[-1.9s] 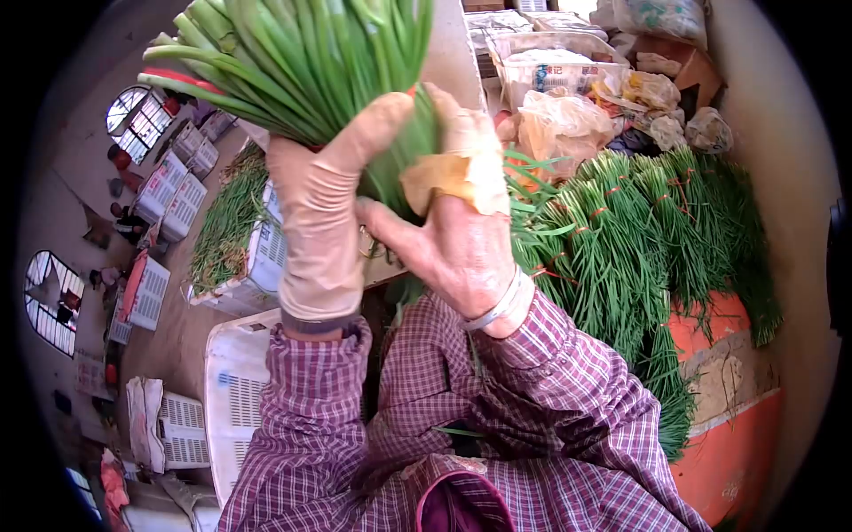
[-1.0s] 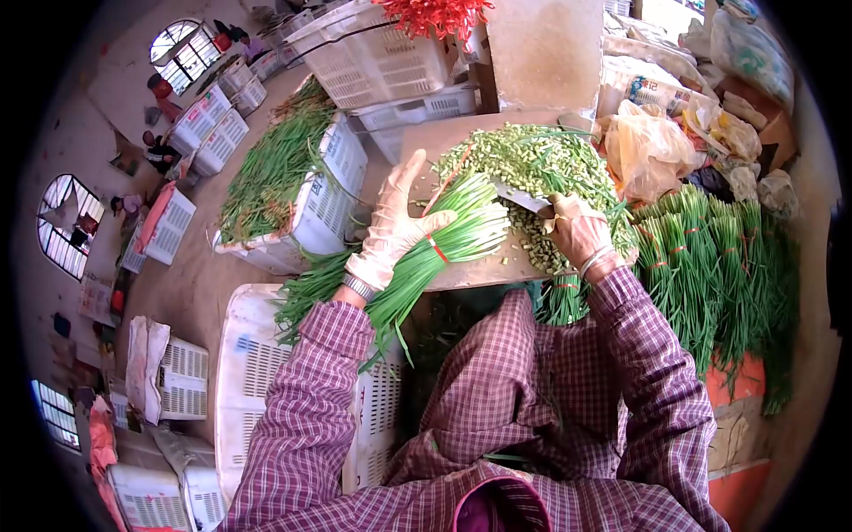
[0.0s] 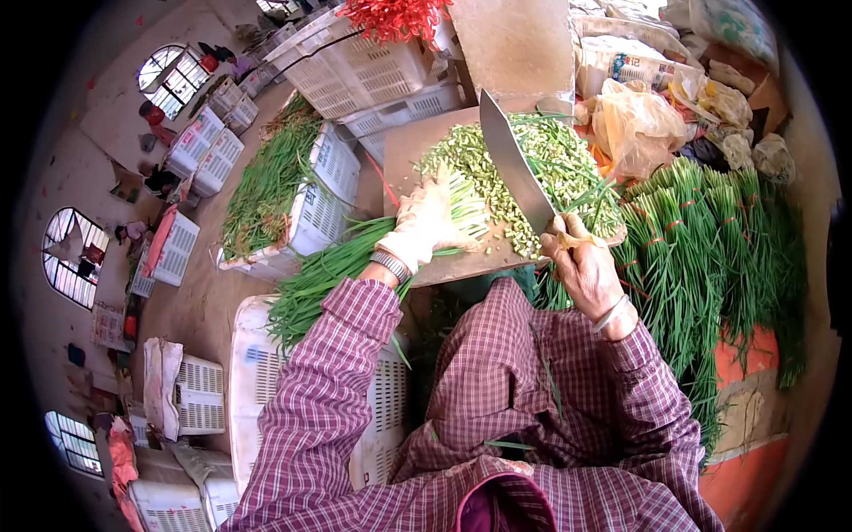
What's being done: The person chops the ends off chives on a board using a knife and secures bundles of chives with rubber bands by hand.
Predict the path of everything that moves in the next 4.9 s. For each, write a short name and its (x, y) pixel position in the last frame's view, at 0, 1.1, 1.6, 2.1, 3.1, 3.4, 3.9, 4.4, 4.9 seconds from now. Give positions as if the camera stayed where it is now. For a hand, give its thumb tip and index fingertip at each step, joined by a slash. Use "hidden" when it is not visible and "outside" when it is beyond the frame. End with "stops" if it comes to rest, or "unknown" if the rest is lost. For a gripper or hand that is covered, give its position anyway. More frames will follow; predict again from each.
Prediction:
chive bundle with red tie: (373, 247) (374, 245) (377, 245) (375, 243) (392, 254) (391, 259) (346, 265) (357, 276) (294, 292)
knife with wooden handle: (527, 193) (507, 215) (497, 207) (509, 194) (484, 205) (467, 204) (469, 182) (440, 231) (440, 231)
left hand: (473, 249)/(437, 164) (467, 239)/(451, 186) (464, 240)/(453, 192) (464, 239)/(451, 176) (425, 255)/(431, 211) (426, 255)/(430, 215) (429, 264)/(410, 190) (413, 312)/(419, 296) (321, 362)/(343, 311)
right hand: (549, 232)/(549, 240) (532, 248)/(542, 245) (513, 237)/(512, 233) (521, 219)/(535, 218) (496, 234)/(502, 237) (479, 219)/(492, 214) (501, 194)/(506, 181) (404, 274)/(372, 226) (356, 361)/(356, 332)

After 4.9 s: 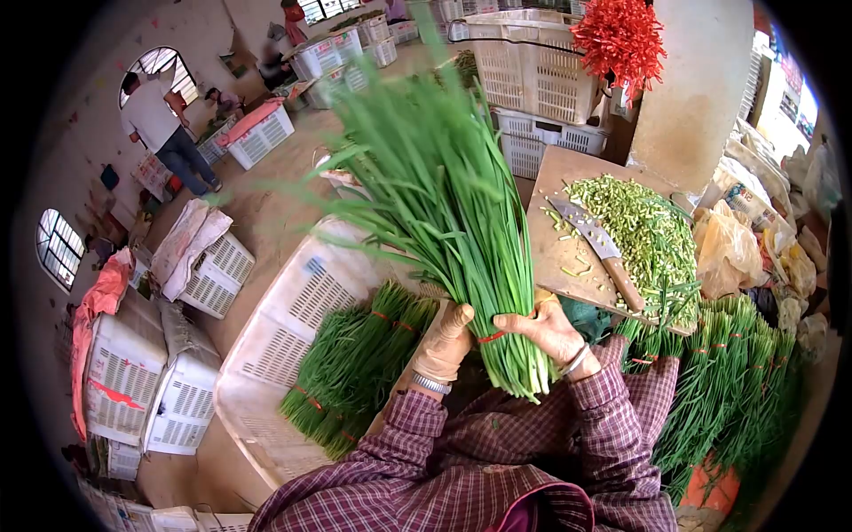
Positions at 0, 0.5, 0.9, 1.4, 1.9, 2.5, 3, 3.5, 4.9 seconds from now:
chive bundle with red tie: (459, 233) (488, 256) (486, 277) (488, 287) (511, 293) (525, 288) (533, 295) (568, 247) (484, 273)
left hand: (461, 307)/(483, 274) (481, 309)/(475, 281) (456, 305)/(455, 287) (469, 308)/(459, 288) (508, 327)/(494, 295) (522, 324)/(506, 298) (524, 326)/(510, 298) (585, 274)/(557, 223) (448, 295)/(503, 283)
right hand: (493, 321)/(493, 296) (495, 298)/(511, 261) (515, 293)/(513, 291) (631, 271)/(637, 248) (537, 230)/(549, 222) (622, 234)/(630, 220) (607, 184)/(609, 189) (528, 319)/(554, 286) (597, 295)/(575, 296)

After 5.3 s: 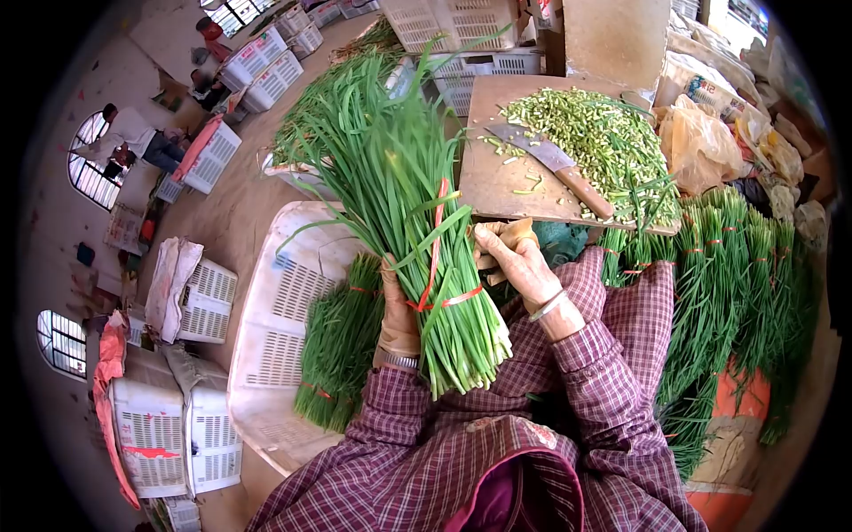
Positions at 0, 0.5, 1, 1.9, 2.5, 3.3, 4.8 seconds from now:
chive bundle with red tie: (415, 223) (405, 223) (401, 231) (382, 232) (390, 238) (406, 225) (418, 232)
left hand: (382, 258)/(390, 238) (372, 257)/(406, 235) (367, 260)/(397, 242) (356, 262)/(371, 241) (363, 251)/(398, 234) (400, 264)/(418, 247) (411, 265)/(417, 252)
right hand: (476, 226)/(470, 245) (485, 230)/(474, 238) (472, 219)/(457, 238) (515, 234)/(514, 225) (443, 277)/(447, 267) (437, 202)/(440, 196) (477, 263)/(484, 244)

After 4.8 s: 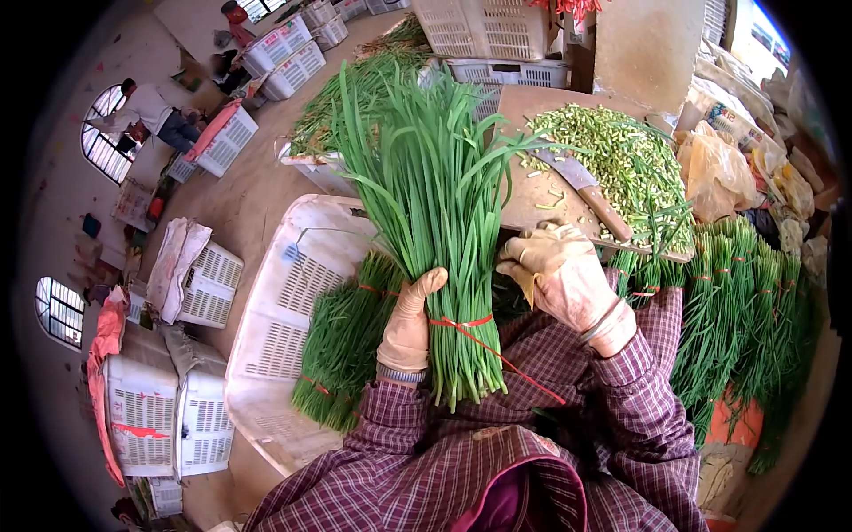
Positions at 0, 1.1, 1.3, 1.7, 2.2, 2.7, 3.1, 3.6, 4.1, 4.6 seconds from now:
chive bundle with red tie: (442, 239) (455, 234) (452, 234) (457, 232) (464, 240) (464, 253) (463, 255) (470, 258) (472, 259) (482, 247)
left hand: (432, 272)/(438, 259) (452, 289)/(449, 258) (440, 295)/(444, 271) (448, 295)/(446, 260) (450, 268)/(451, 252) (436, 270)/(446, 259) (430, 277)/(434, 260) (431, 281)/(432, 264) (451, 278)/(442, 266) (447, 274)/(438, 254)
right hand: (502, 276)/(510, 258) (530, 167)/(537, 176) (525, 190)/(536, 195) (527, 187)/(533, 193) (510, 226)/(517, 181) (538, 237)/(539, 216) (497, 267)/(513, 251) (514, 256)/(515, 246) (492, 239)/(489, 222) (579, 146)/(567, 154)

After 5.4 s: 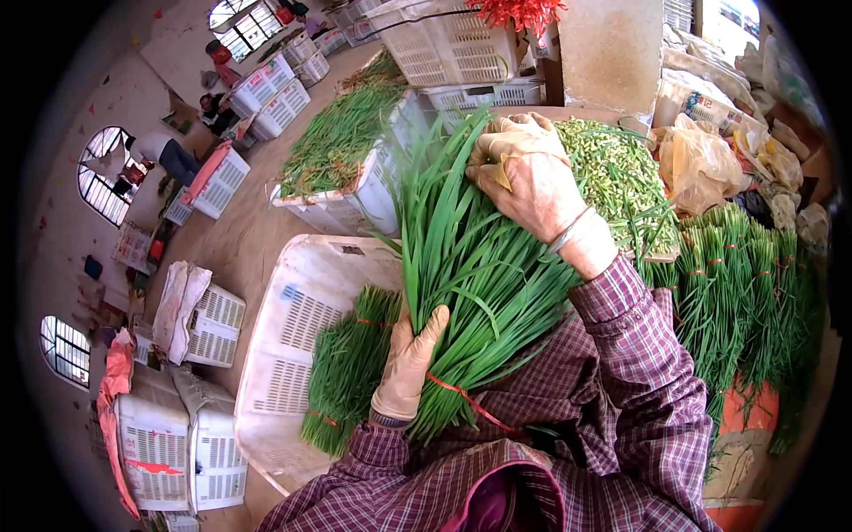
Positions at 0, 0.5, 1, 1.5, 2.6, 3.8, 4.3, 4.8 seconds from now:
chive bundle with red tie: (469, 286) (470, 285) (468, 286) (467, 284) (441, 282) (424, 289) stops
left hand: (444, 311)/(437, 284) (448, 312)/(440, 288) (448, 315)/(438, 289) (447, 314)/(435, 287) (396, 344)/(404, 313) (386, 325)/(389, 304) (382, 318)/(396, 308) (389, 327)/(392, 310)
right hand: (474, 178)/(483, 168) (489, 201)/(498, 196) (476, 232)/(480, 227) (465, 236)/(473, 237) (519, 260)/(520, 237) (466, 270)/(486, 246) (469, 280)/(493, 253) (464, 289)/(489, 277)

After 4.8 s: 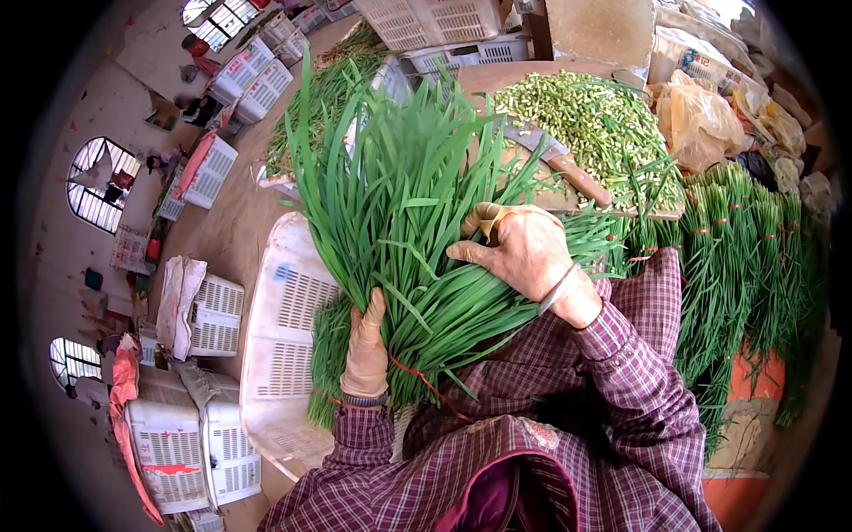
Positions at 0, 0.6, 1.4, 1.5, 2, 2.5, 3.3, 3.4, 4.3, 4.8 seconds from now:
chive bundle with red tie: (413, 259) (416, 258) (426, 249) (426, 251) (389, 256) (375, 203) (398, 281) (406, 288) (379, 355) (385, 356)
left hand: (376, 301)/(381, 282) (372, 297)/(377, 276) (374, 307)/(376, 264) (365, 308)/(366, 264) (341, 248)/(385, 228) (236, 314)/(327, 270) (325, 309)/(383, 239) (341, 305)/(395, 253) (373, 369)/(375, 310) (393, 370)/(379, 313)
right hand: (451, 255)/(479, 240) (457, 244)/(473, 240) (547, 122)/(545, 132) (611, 94)/(604, 102) (471, 272)/(410, 193) (355, 221)/(378, 105) (418, 240)/(406, 238) (422, 245)/(411, 250) (452, 225)/(459, 229) (438, 270)/(450, 268)

